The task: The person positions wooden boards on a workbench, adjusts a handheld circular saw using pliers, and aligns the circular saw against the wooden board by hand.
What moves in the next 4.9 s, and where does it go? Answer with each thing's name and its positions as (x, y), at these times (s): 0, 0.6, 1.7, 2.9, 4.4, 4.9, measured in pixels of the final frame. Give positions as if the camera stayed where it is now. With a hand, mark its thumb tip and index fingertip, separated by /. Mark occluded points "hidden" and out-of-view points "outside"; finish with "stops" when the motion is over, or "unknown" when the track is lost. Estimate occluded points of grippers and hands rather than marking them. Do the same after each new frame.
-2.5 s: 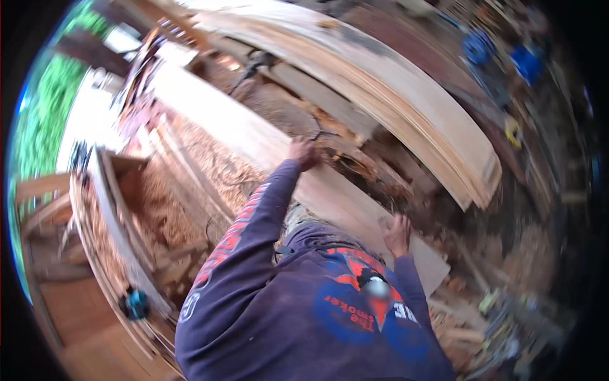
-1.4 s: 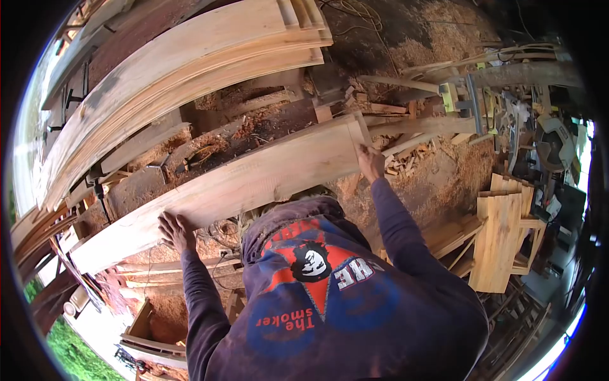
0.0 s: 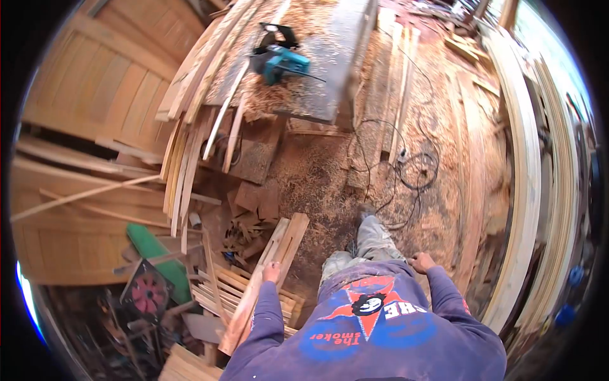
teal circular saw: (279, 57) (279, 57) (395, 167) (518, 354) (498, 354) (502, 357)
left hand: (278, 261)/(276, 264) (302, 235)/(303, 239) (272, 183)/(267, 186) (514, 334)/(519, 330) (506, 356)/(503, 354) (504, 359)/(505, 356)
right hand: (409, 260)/(413, 260) (291, 91)/(283, 83) (380, 191)/(389, 192) (504, 353)/(502, 354) (496, 368)/(498, 366) (481, 367)/(488, 361)

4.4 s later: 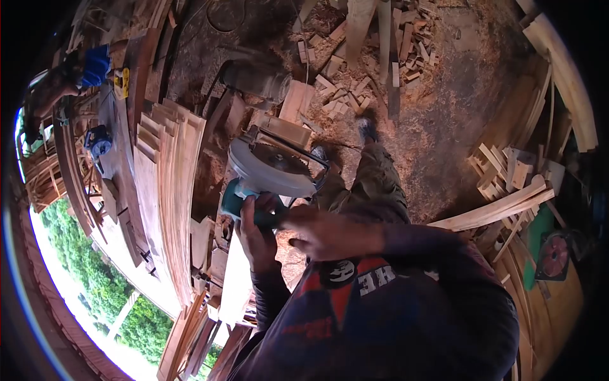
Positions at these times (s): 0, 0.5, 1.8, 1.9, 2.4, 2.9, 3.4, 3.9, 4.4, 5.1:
teal circular saw: (266, 183) (254, 202) (256, 222) (261, 215) (275, 177) (273, 179) (275, 179) (276, 177) (270, 178) (272, 174)
left hand: (248, 200)/(256, 193) (252, 202)/(255, 211) (256, 205)/(256, 208) (254, 203)/(258, 207) (258, 201)/(261, 213) (261, 202)/(266, 216) (268, 202)/(272, 212) (271, 203)/(274, 209) (261, 203)/(266, 215) (289, 186)/(280, 182)
right hand: (296, 245)/(281, 226) (316, 188)/(304, 206) (313, 204)/(318, 210) (313, 203)/(321, 210) (331, 202)/(344, 185) (311, 184)/(308, 184) (312, 182)/(308, 186) (312, 192)/(310, 188) (329, 199)/(325, 195) (329, 196)/(339, 195)

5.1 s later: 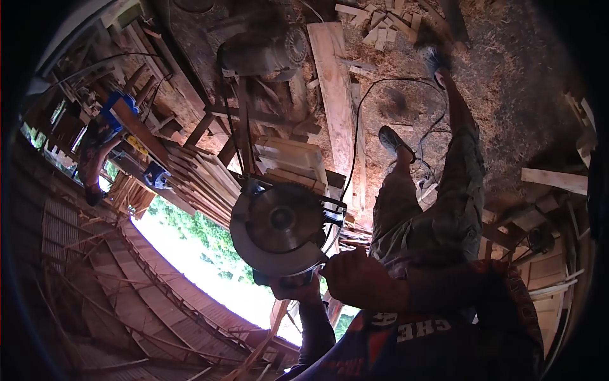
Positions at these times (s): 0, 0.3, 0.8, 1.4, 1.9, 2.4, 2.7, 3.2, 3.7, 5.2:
teal circular saw: (281, 229) (282, 227) (285, 223) (286, 225) (287, 223) (289, 220) (287, 223) (291, 217) stops
left hand: (283, 268)/(276, 262) (274, 269)/(283, 276) (276, 274)/(279, 275) (276, 275)/(280, 276) (273, 292)/(274, 279) (278, 295)/(273, 272) (278, 296)/(274, 273) (289, 288)/(287, 277) (282, 289)/(278, 280) (285, 291)/(278, 280)
right hand: (330, 273)/(344, 267) (325, 278)/(340, 272) (333, 261)/(329, 272) (327, 271)/(332, 262) (335, 266)/(334, 261) (328, 260)/(337, 247) (332, 259)/(335, 250) (335, 255)/(334, 260) (340, 254)/(343, 242) (338, 254)/(342, 254)

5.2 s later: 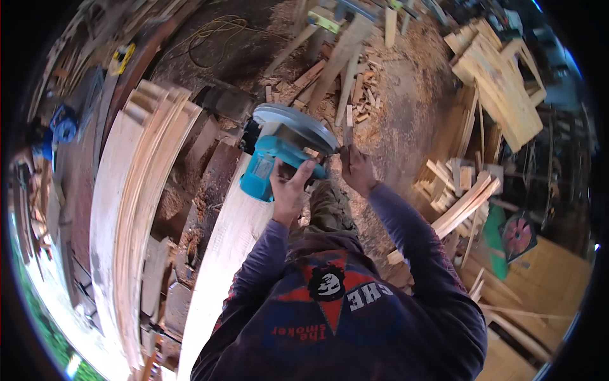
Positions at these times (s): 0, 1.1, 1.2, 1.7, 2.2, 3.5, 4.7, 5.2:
pliers with orange and black handles: (191, 253) (191, 253) (191, 253) (191, 253) (191, 253) hidden (330, 220) (310, 205)
left hand: (311, 162)/(304, 151) (309, 155)/(306, 155) (310, 174)/(303, 176) (326, 157)/(333, 146) (319, 147)/(326, 140) (197, 257)/(180, 244) (355, 191)/(360, 193) (343, 164)/(346, 165)
right hand: (342, 154)/(345, 154) (346, 162)/(346, 150) (344, 161)/(347, 150) (341, 158)/(341, 147) (340, 153)/(343, 148) (367, 201)/(372, 198) (378, 197)/(375, 201) (371, 172)/(367, 173)

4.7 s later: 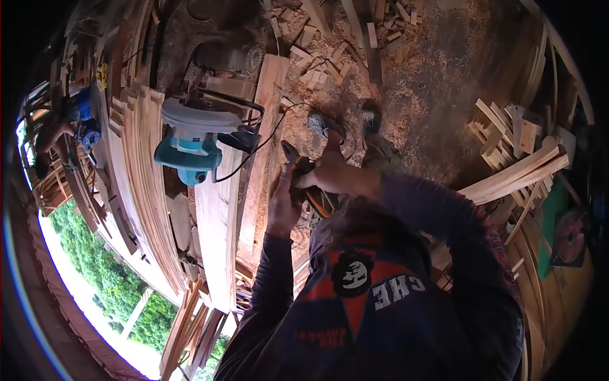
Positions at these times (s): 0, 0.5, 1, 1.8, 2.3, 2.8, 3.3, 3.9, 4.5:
pliers with orange and black handles: (306, 178) (276, 157) (271, 156) (268, 159) (269, 159) (268, 158) (283, 172) (201, 232) (198, 231)
left hand: (283, 168)/(301, 164) (249, 142)/(269, 136) (254, 143)/(280, 128) (258, 143)/(267, 133) (263, 144)/(273, 137) (258, 137)/(270, 130) (280, 162)/(295, 151) (196, 227)/(205, 225) (198, 226)/(206, 234)
right hand: (304, 181)/(307, 182) (279, 153)/(278, 152) (272, 148)/(263, 158) (275, 152)/(262, 157) (276, 150)/(254, 152) (276, 154)/(263, 160) (299, 184)/(299, 186) (234, 143)/(241, 132) (232, 130)/(245, 134)

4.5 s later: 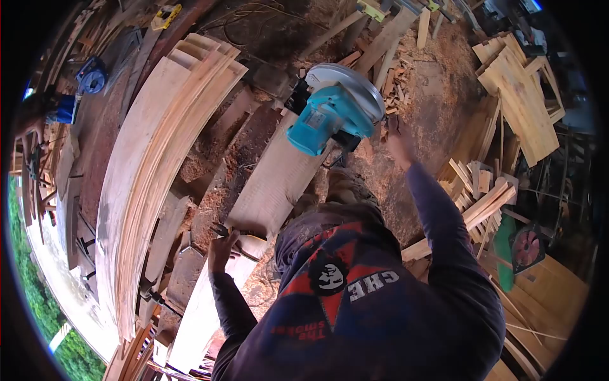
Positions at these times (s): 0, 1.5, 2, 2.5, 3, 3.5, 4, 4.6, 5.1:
teal circular saw: (335, 108) (331, 111) (335, 113) (296, 106) (333, 126) (331, 139) (325, 138) stops
pliers with orange and black handles: (231, 238) (230, 233) (226, 234) (194, 208) (194, 200) (198, 210) stops
left hand: (236, 230)/(238, 245) (247, 226)/(228, 232) (227, 228)/(215, 228) (201, 208)/(195, 205) (210, 197)/(200, 194) (320, 138)/(285, 116) (322, 142)/(291, 118) (320, 141)/(291, 119) (317, 139)/(290, 119)
right hand: (388, 116)/(386, 125) (392, 122)/(389, 120) (387, 126)/(387, 124) (329, 116)/(333, 105) (371, 148)/(371, 142) (368, 161)/(369, 155) (361, 157)/(364, 151) stops

